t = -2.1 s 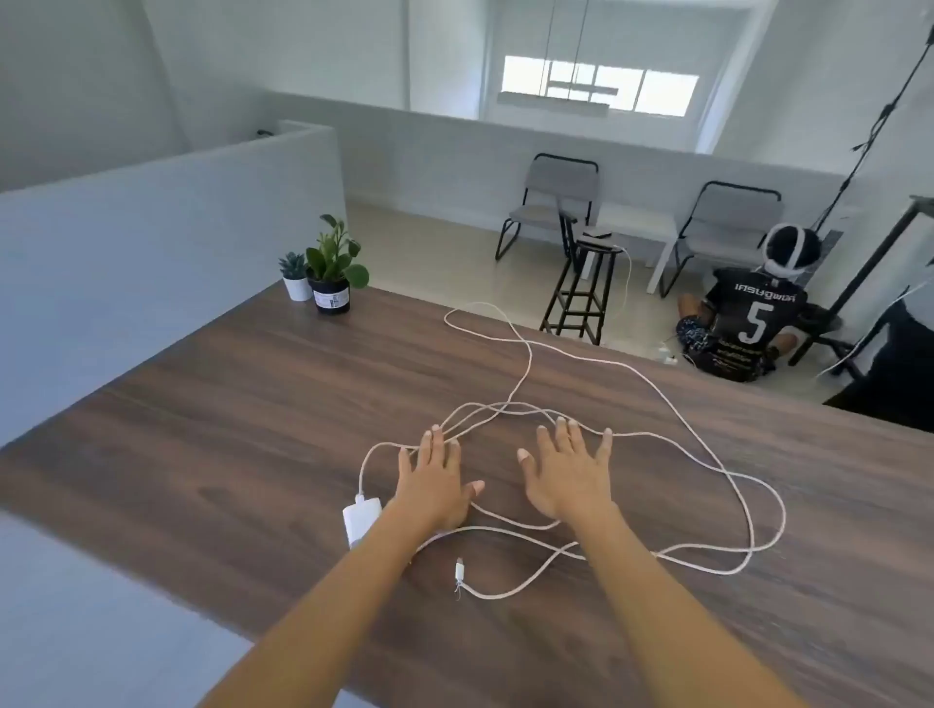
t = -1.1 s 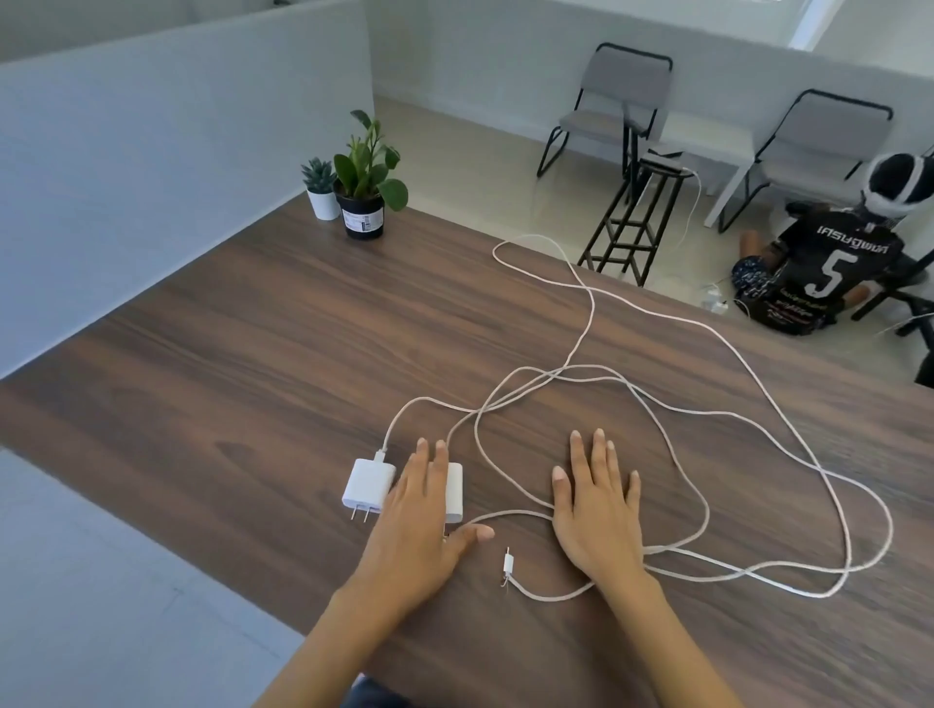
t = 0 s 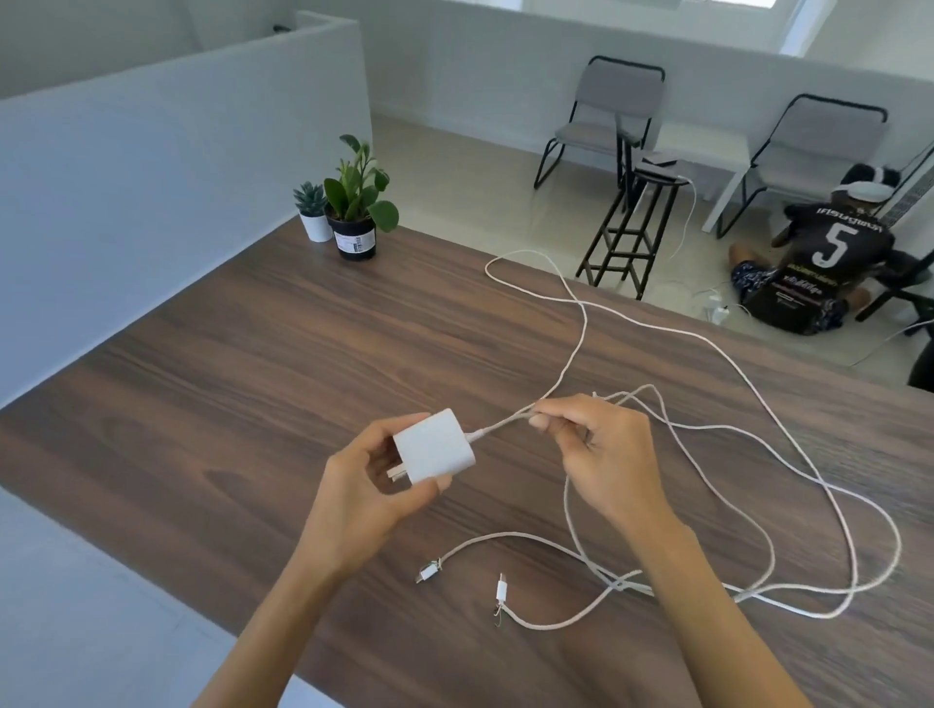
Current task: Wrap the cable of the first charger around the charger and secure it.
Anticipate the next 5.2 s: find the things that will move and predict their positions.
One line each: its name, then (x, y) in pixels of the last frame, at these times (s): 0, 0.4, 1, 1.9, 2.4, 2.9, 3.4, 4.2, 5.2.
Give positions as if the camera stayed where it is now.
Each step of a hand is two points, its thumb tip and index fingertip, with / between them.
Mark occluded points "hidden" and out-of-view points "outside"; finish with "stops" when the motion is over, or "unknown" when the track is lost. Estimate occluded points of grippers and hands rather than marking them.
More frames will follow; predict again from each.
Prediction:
white charger with cable: (433, 447) (490, 426) (580, 436) (568, 420) (619, 492) (630, 517) (578, 409) (612, 471) (589, 390)
left hand: (449, 488)/(435, 423) (484, 480)/(482, 409) (562, 483)/(561, 413) (551, 452)/(538, 393) (583, 528)/(586, 459) (595, 561)/(598, 485) (559, 439)/(543, 382) (574, 505)/(574, 442) (559, 411)/(538, 359)
right hand: (544, 417)/(526, 412) (667, 449)/(662, 449) (675, 470)/(670, 480) (627, 514)/(623, 519) (653, 445)/(651, 445) (643, 437)/(643, 441) (595, 503)/(590, 501) (648, 437)/(644, 434) (573, 490)/(573, 477)

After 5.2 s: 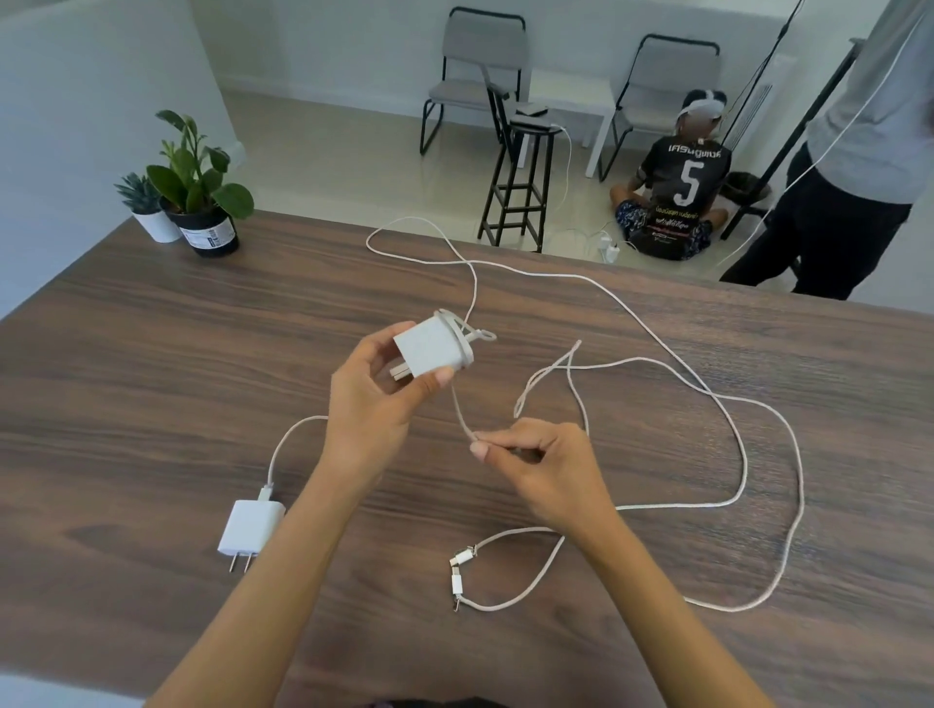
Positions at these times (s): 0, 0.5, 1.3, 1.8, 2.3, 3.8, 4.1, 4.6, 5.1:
white charger with cable: (433, 347) (435, 375) (488, 440) (462, 375) (460, 347) (512, 449) (486, 385) (452, 337) (470, 388)
left hand: (444, 374)/(414, 327) (446, 402)/(427, 353) (490, 487)/(489, 407) (462, 408)/(452, 340) (469, 381)/(441, 322) (498, 488)/(499, 411) (485, 431)/(466, 350) (461, 364)/(433, 314) (469, 419)/(458, 356)
right hand: (472, 448)/(470, 435) (487, 437)/(482, 436) (523, 347)/(525, 340) (547, 371)/(543, 359) (493, 421)/(490, 416) (538, 358)/(539, 347) (513, 406)/(516, 398) (496, 452)/(489, 446) (526, 373)/(515, 377)

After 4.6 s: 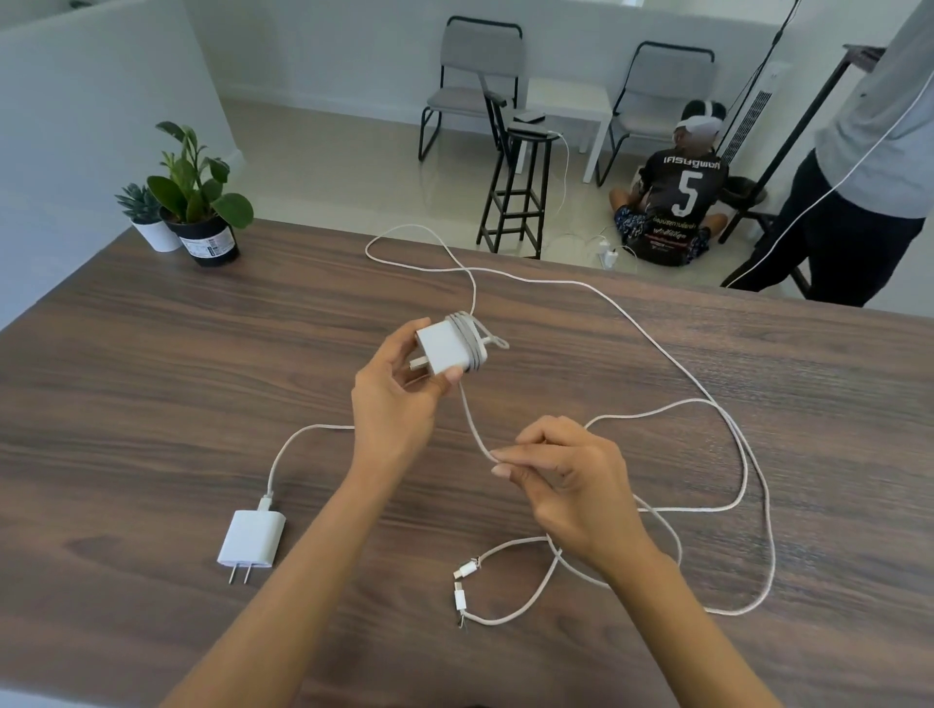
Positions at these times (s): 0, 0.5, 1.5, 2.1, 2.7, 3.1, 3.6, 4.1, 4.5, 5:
white charger with cable: (451, 346) (469, 397) (494, 402) (445, 359) (515, 428) (542, 478) (479, 364) (477, 359) (488, 395) (518, 431)
left hand: (460, 372)/(432, 323) (468, 427)/(457, 365) (498, 445)/(469, 369) (448, 387)/(423, 336) (504, 461)/(500, 391) (522, 513)/(527, 433) (483, 400)/(450, 341) (478, 386)/(451, 337) (481, 421)/(468, 371) (497, 460)/(495, 399)
right hand: (496, 461)/(489, 454) (525, 382)/(514, 385) (519, 398)/(519, 393) (482, 453)/(483, 446) (524, 376)/(521, 379) (556, 350)/(557, 345) (515, 417)/(515, 407) (514, 439)/(510, 433) (520, 394)/(514, 393) (516, 389)/(520, 381)

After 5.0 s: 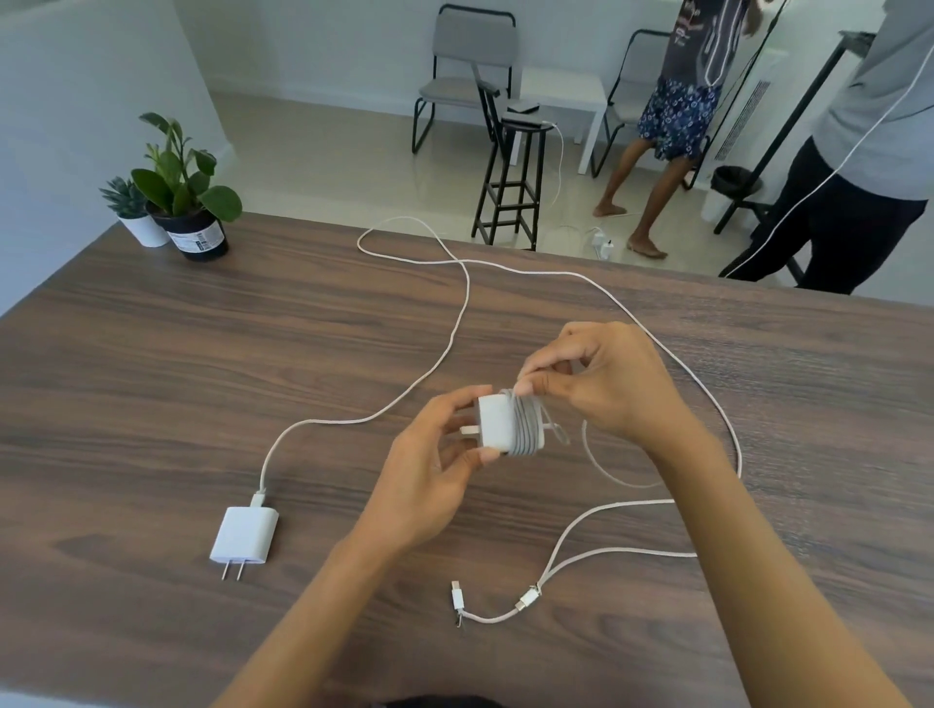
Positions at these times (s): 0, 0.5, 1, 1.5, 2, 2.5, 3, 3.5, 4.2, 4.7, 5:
white charger with cable: (511, 423) (533, 463) (451, 330) (438, 337) (478, 417) (517, 453) (451, 355) (432, 348) (493, 433) (530, 464) (456, 378)
left hand: (491, 452)/(488, 392) (506, 490)/(515, 420) (441, 367)/(416, 313) (429, 363)/(408, 316) (462, 445)/(461, 382) (491, 486)/(495, 412) (442, 387)/(419, 338) (425, 368)/(401, 328) (469, 462)/(470, 398) (513, 496)/(501, 421) (445, 412)/(422, 357)
right hand: (508, 381)/(512, 373) (524, 361)/(524, 355) (511, 421)/(511, 413) (479, 459)/(476, 436) (497, 373)/(494, 373) (506, 351)/(506, 348) (478, 410)/(478, 402) (475, 452)/(472, 451) (479, 364)/(483, 363) (510, 347)/(512, 336) (494, 399)/(494, 379)

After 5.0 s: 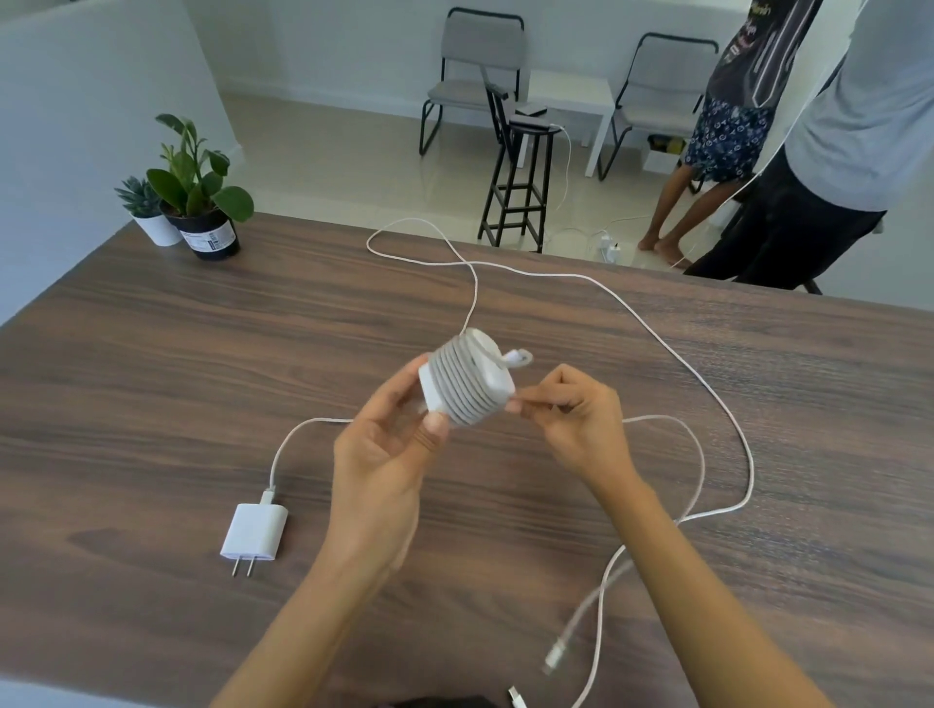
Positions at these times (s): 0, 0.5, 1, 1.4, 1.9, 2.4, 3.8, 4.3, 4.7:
white charger with cable: (467, 378) (458, 369) (489, 421) (512, 446) (437, 352) (461, 400) (447, 376) (493, 451) (500, 470)
left hand: (458, 411)/(433, 357) (442, 395)/(427, 343) (457, 448)/(469, 389) (485, 467)/(488, 404) (425, 377)/(407, 336) (434, 425)/(440, 371) (430, 402)/(420, 355) (460, 477)/(472, 418) (469, 496)/(481, 439)
right hand: (503, 400)/(504, 380) (482, 448)/(479, 443) (504, 395)/(504, 396) (532, 350)/(534, 342) (484, 440)/(481, 429) (490, 418)/(488, 414) (493, 470)/(491, 464) (516, 421)/(515, 430) (515, 412)/(517, 413)

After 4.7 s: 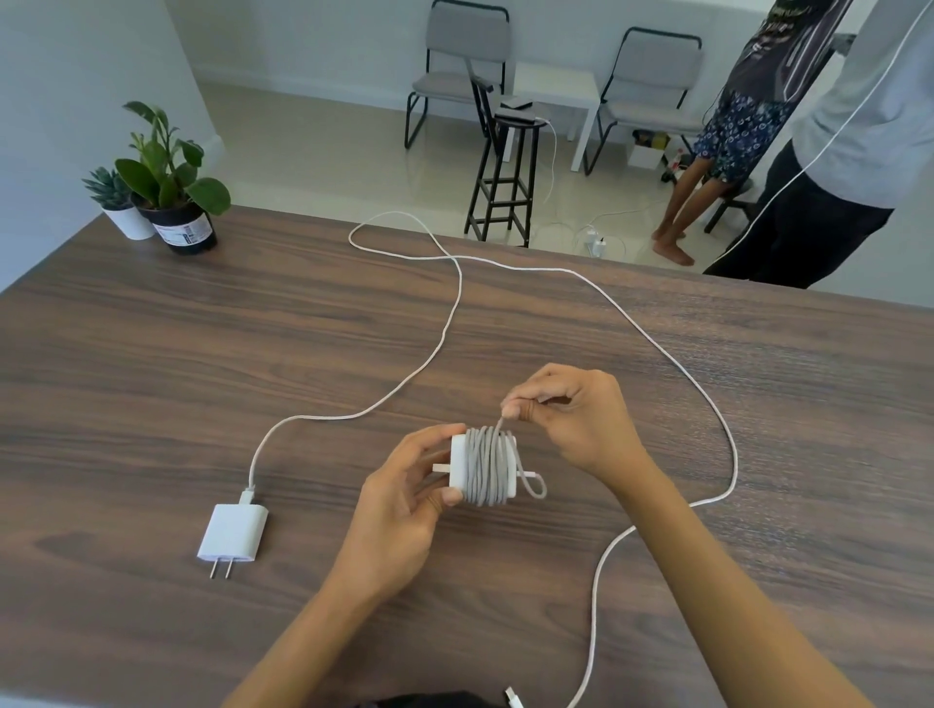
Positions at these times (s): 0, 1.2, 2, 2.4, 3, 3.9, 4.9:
white charger with cable: (483, 466) (471, 461) (472, 483) (462, 473) (447, 465) (436, 472) (438, 477)
left hand: (453, 492)/(464, 434) (454, 478)/(446, 432) (446, 506)/(453, 439) (447, 500)/(441, 418) (439, 480)/(437, 421) (433, 493)/(432, 442) (419, 465)/(430, 449)
right hand: (499, 407)/(500, 408) (499, 433)/(483, 427) (495, 456)/(486, 452) (484, 443)/(477, 444) (468, 474)/(466, 439) (467, 453)/(466, 443) (461, 458)/(463, 450)

